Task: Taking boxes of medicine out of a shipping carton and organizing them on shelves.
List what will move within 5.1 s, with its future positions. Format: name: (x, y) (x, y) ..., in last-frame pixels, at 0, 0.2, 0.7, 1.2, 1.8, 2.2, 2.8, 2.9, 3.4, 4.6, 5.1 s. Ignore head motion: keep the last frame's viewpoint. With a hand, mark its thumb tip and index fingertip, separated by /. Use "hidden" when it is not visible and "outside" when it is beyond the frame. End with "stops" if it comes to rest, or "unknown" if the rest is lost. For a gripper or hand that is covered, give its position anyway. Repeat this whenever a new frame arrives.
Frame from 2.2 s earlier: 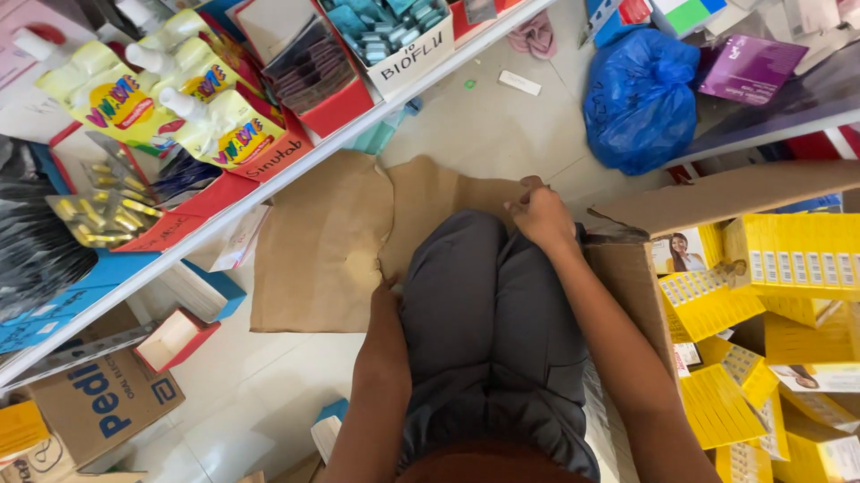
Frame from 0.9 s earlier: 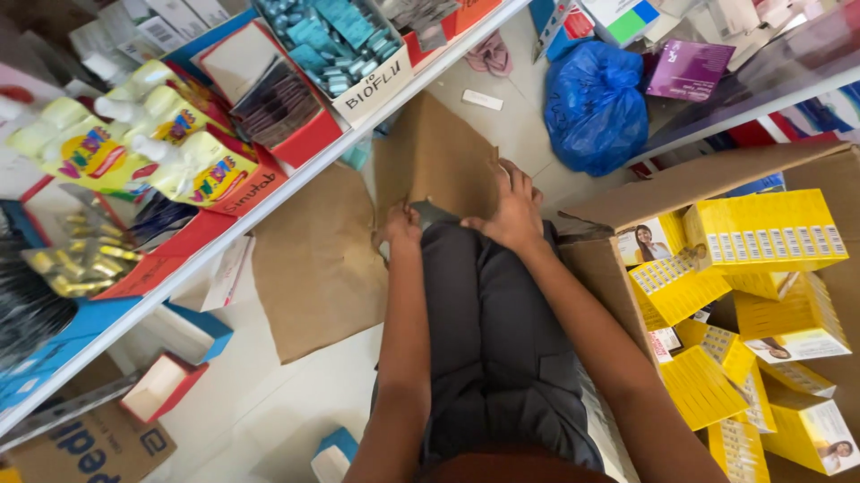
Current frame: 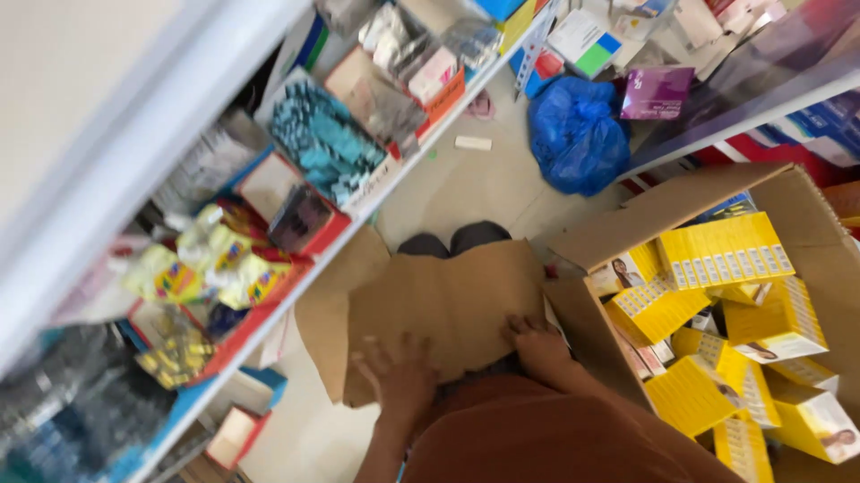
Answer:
torn brown cardboard piece: (446, 315) (454, 317) (435, 296) (428, 270) (435, 277) stops
yellow medicine box pack: (723, 251) (723, 251) (723, 251) (723, 251) (802, 247) (844, 254) (637, 295) (599, 282) outside outside hidden
left hand: (435, 369)/(417, 337) (469, 360)/(471, 348) (482, 341)/(481, 329) (526, 317)/(519, 296) (521, 307)/(508, 281) (552, 314)/(557, 276) (616, 441)/(624, 337) (573, 446)/(543, 370) outside outside unknown
right hand: (516, 346)/(502, 328) (525, 346)/(518, 330) (558, 359)/(550, 333) (809, 315)/outside (827, 238)/outside outside (766, 227)/(665, 169) outside/(730, 155) outside outside (573, 11)/outside

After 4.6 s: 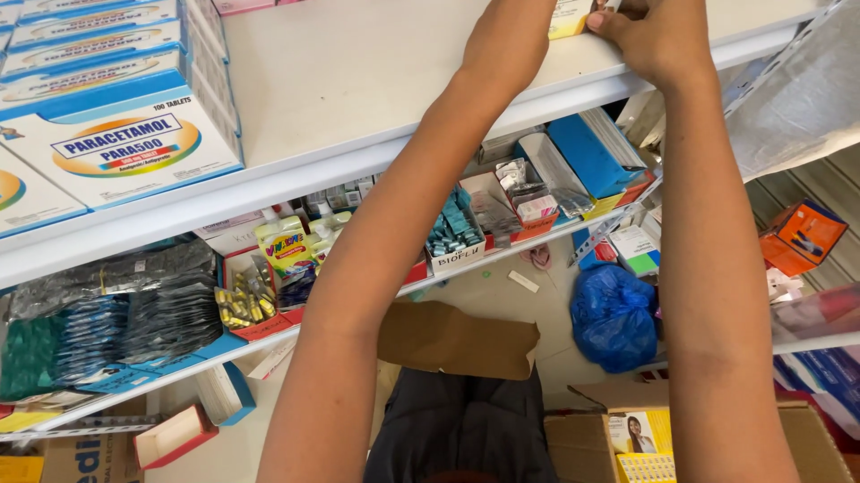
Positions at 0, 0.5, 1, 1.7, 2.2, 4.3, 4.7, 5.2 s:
torn brown cardboard piece: (454, 341) (454, 341) (454, 341) (454, 341) (454, 341) hidden (515, 291) (520, 376)
yellow medicine box pack: (638, 431) (638, 431) (638, 431) (658, 392) (743, 410) hidden hidden hidden
right hand: (596, 22)/(608, 15) (726, 150)/(794, 114) (753, 416)/(852, 406) (688, 409)/(748, 373) (805, 450)/outside unknown

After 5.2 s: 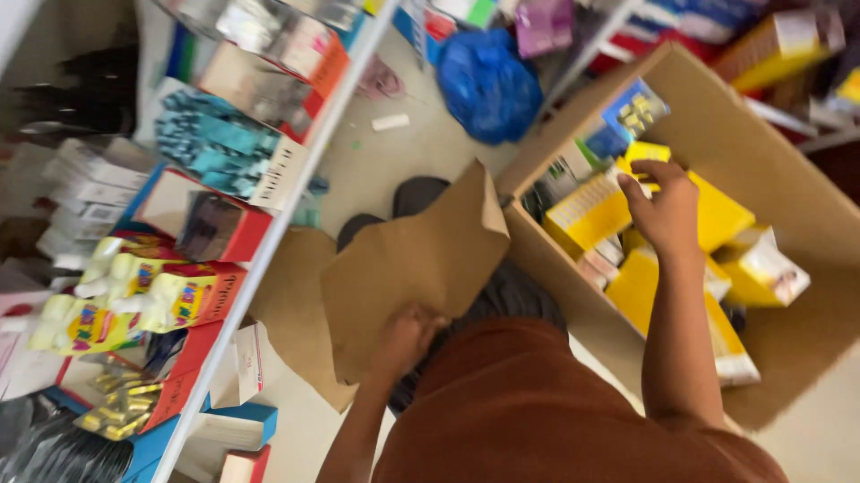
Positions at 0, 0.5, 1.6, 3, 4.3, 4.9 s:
torn brown cardboard piece: (414, 275) (366, 249) stops
yellow medicine box pack: (589, 215) (594, 216) (590, 218) (152, 233) hidden hidden
left hand: (438, 325)/(436, 321) (445, 304)/(439, 294) (538, 263)/(520, 186) (303, 405)/(101, 37) unknown
right hand: (623, 180)/(634, 169) (579, 258)/(633, 186) (637, 237)/(603, 177) (419, 356)/(404, 101) unknown

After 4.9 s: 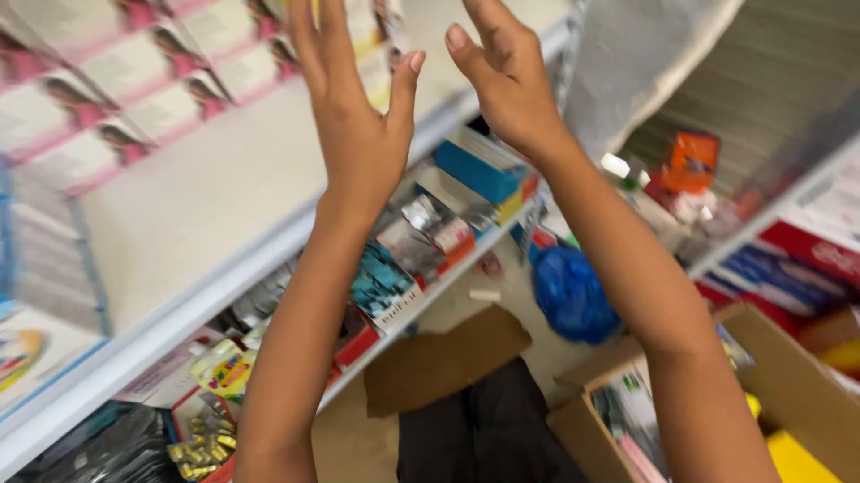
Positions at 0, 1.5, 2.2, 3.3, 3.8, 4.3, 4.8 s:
yellow medicine box pack: hidden (736, 378) (721, 370) (729, 376) (643, 292) (476, 89) outside
left hand: (413, 62)/outside (678, 393)/(670, 352) (698, 375)/(691, 351) (693, 399)/(680, 333) (587, 340)/(563, 279) unknown
right hand: (451, 35)/outside (753, 395)/(774, 383) (724, 402)/(789, 376) (737, 418)/(738, 410) (657, 334)/(655, 308) unknown

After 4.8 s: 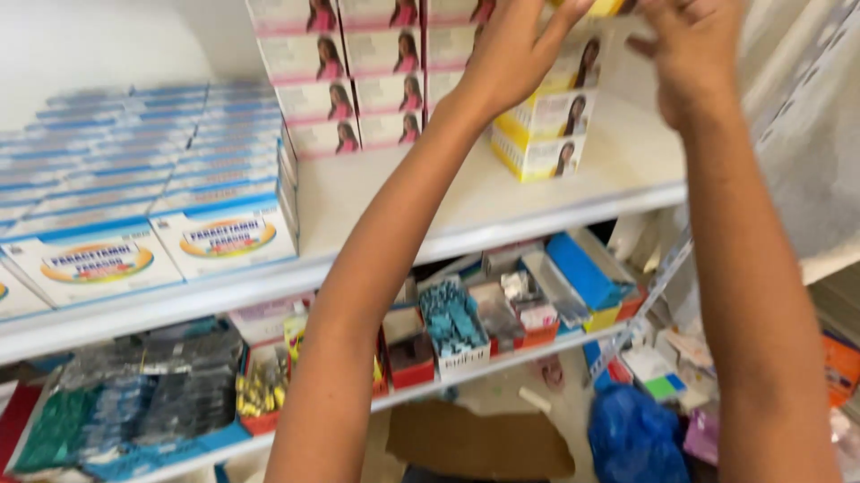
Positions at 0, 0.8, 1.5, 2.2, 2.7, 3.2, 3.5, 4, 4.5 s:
yellow medicine box pack: (598, 7) (559, 15) hidden hidden hidden hidden hidden hidden hidden
left hand: (577, 12)/outside (565, 67)/outside (608, 140)/(556, 62) outside outside outside outside outside outside
right hand: outside (604, 15)/(588, 14) (637, 111)/(670, 79) outside outside outside outside outside outside

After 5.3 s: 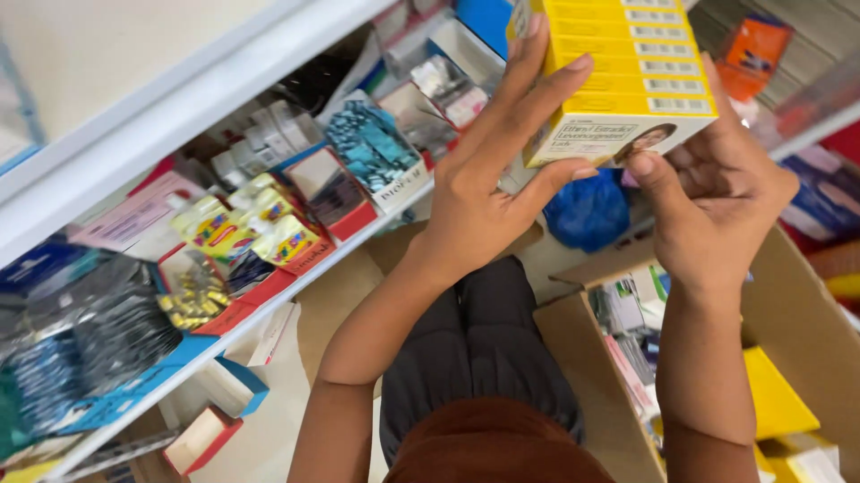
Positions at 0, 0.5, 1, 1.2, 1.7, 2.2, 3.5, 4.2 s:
yellow medicine box pack: (618, 78) outside hidden hidden hidden outside outside outside
left hand: (591, 171)/(564, 95) outside unknown
right hand: (631, 147)/(692, 64) outside outside unknown

